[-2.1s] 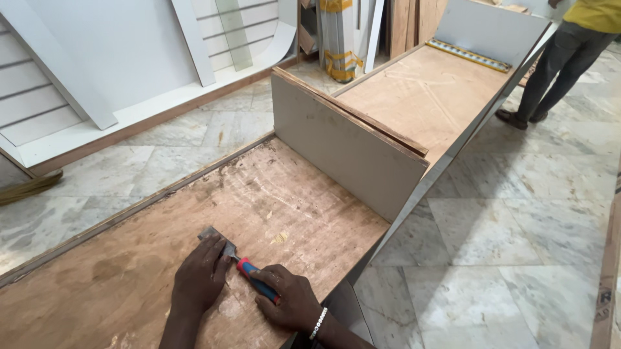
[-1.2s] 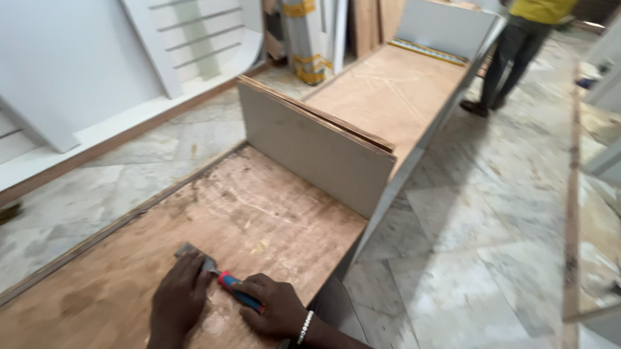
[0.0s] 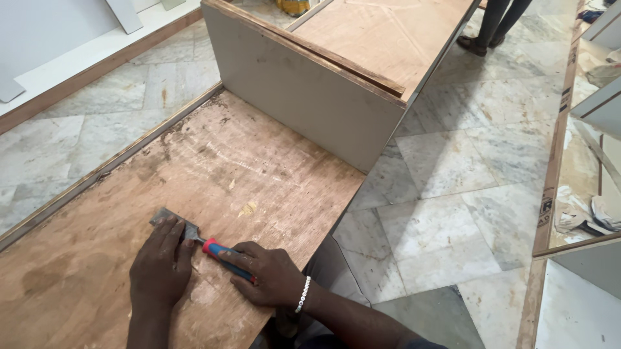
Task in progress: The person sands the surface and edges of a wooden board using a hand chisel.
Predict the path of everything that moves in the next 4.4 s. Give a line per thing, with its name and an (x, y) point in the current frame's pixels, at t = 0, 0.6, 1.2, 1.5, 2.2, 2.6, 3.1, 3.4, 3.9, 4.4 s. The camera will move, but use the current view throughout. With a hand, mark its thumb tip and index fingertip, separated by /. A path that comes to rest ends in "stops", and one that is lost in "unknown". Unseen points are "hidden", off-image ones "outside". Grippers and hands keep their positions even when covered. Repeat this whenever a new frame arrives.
chisel with red and blue handle: (208, 246) (206, 244) (207, 243) (206, 243) (206, 243) (206, 243) (205, 244) (205, 244) (206, 225) (187, 219)
left hand: (187, 241)/(181, 223) (188, 239)/(182, 222) (187, 238)/(182, 221) (188, 238)/(181, 220) (187, 238)/(181, 220) (187, 239)/(181, 221) (184, 238)/(177, 220) (187, 240)/(171, 222) (192, 229)/(181, 208) (203, 234)/(166, 203)
right hand: (234, 284)/(222, 254) (234, 282)/(222, 251) (233, 282)/(222, 252) (233, 282)/(222, 252) (233, 282)/(222, 251) (232, 282)/(220, 250) (231, 282)/(216, 249) (232, 277)/(215, 248) (227, 253)/(210, 224) (207, 245)/(196, 220)

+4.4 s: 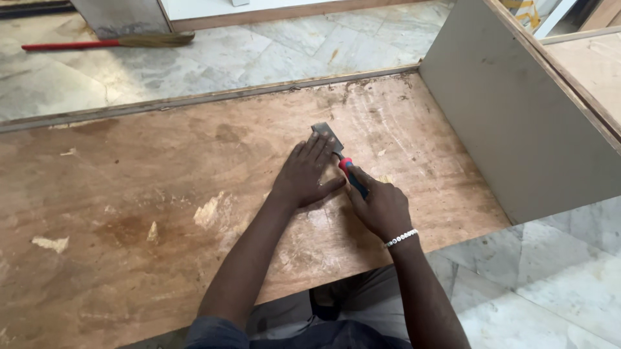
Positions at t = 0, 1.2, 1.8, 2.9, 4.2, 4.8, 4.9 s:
chisel with red and blue handle: (343, 162) (352, 152) (350, 147) (344, 135) (352, 142) (353, 135) (352, 132)
left hand: (345, 181)/(332, 141) (338, 189)/(342, 142) (336, 188)/(341, 143) (334, 178)/(335, 141) (341, 186)/(345, 147) (340, 184)/(337, 146) (340, 183)/(337, 146)
right hand: (350, 190)/(351, 166) (352, 179)/(352, 152) (350, 177)/(350, 151) (343, 166)/(341, 137) (349, 174)/(352, 145) (350, 159)/(350, 133) (351, 161)/(351, 134)

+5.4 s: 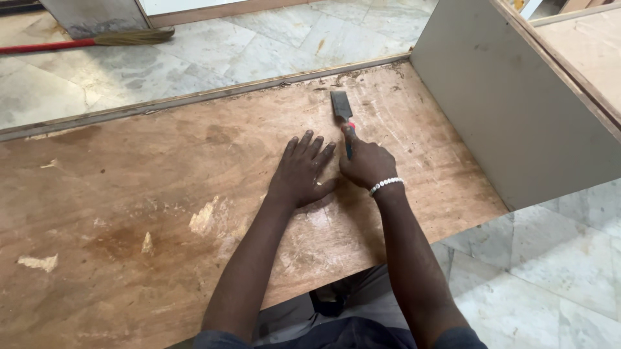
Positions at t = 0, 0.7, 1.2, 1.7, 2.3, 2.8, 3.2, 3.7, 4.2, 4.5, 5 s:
chisel with red and blue handle: (347, 124) (342, 123) (333, 135) (327, 130) (323, 125) (328, 129) (336, 135) (342, 128) (342, 154) (337, 154) (327, 149)
left hand: (336, 183)/(331, 144) (332, 174)/(329, 138) (325, 169)/(322, 139) (332, 181)/(317, 137) (331, 179)/(315, 134) (321, 174)/(316, 137) (326, 172)/(320, 136) (328, 180)/(316, 140) (331, 178)/(314, 139) (330, 179)/(318, 141) (324, 172)/(320, 138)
right hand: (346, 147)/(345, 121) (340, 153)/(340, 125) (332, 160)/(330, 132) (324, 157)/(322, 127) (322, 156)/(321, 124) (324, 152)/(325, 123) (338, 163)/(335, 129) (338, 153)/(339, 126) (338, 178)/(340, 153) (338, 182)/(333, 149) (336, 190)/(325, 153)

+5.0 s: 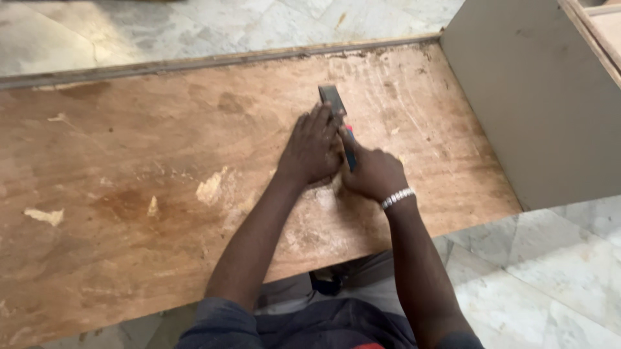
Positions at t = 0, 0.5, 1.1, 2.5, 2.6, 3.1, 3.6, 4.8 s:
chisel with red and blue handle: (344, 127) (347, 126) (350, 127) (355, 120) (356, 116) (365, 118) (363, 102) (370, 108)
right hand: (348, 170)/(342, 130) (354, 166)/(343, 123) (351, 163)/(345, 125) (354, 153)/(351, 115) (358, 156)/(353, 115) (369, 159)/(363, 112) (369, 142)/(361, 101) (376, 155)/(368, 111)

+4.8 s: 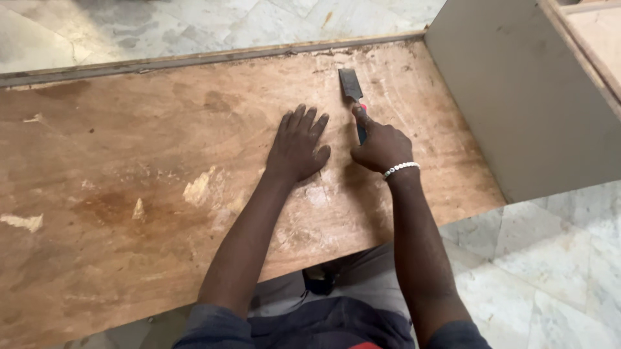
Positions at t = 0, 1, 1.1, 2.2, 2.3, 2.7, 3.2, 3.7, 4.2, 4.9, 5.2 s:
chisel with red and blue handle: (358, 106) (364, 97) (365, 99) (376, 103) (374, 97) (375, 90) (369, 101) (363, 93) (356, 88) (351, 113) (335, 101)
right hand: (365, 152)/(356, 109) (367, 140)/(361, 98) (368, 139)/(362, 97) (376, 137)/(373, 99) (375, 141)/(370, 99) (374, 138)/(369, 94) (370, 136)/(366, 96) (362, 140)/(360, 96) (356, 132)/(352, 88) (351, 150)/(349, 108) (334, 144)/(332, 97)

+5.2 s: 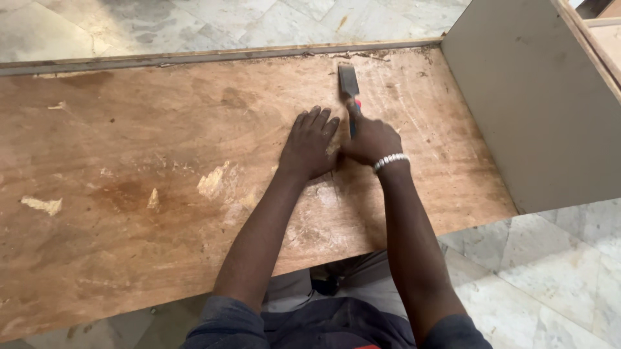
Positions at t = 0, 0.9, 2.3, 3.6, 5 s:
chisel with red and blue handle: (353, 102) (347, 119) (343, 106) (348, 87) (395, 136)
left hand: (339, 151)/(335, 118) (340, 145)/(335, 113) (337, 147)/(332, 103) (341, 148)/(332, 105) (375, 157)/(386, 119)
right hand: (347, 144)/(350, 98) (349, 161)/(341, 115) (342, 143)/(341, 107) (343, 116)/(347, 86) (390, 165)/(396, 133)

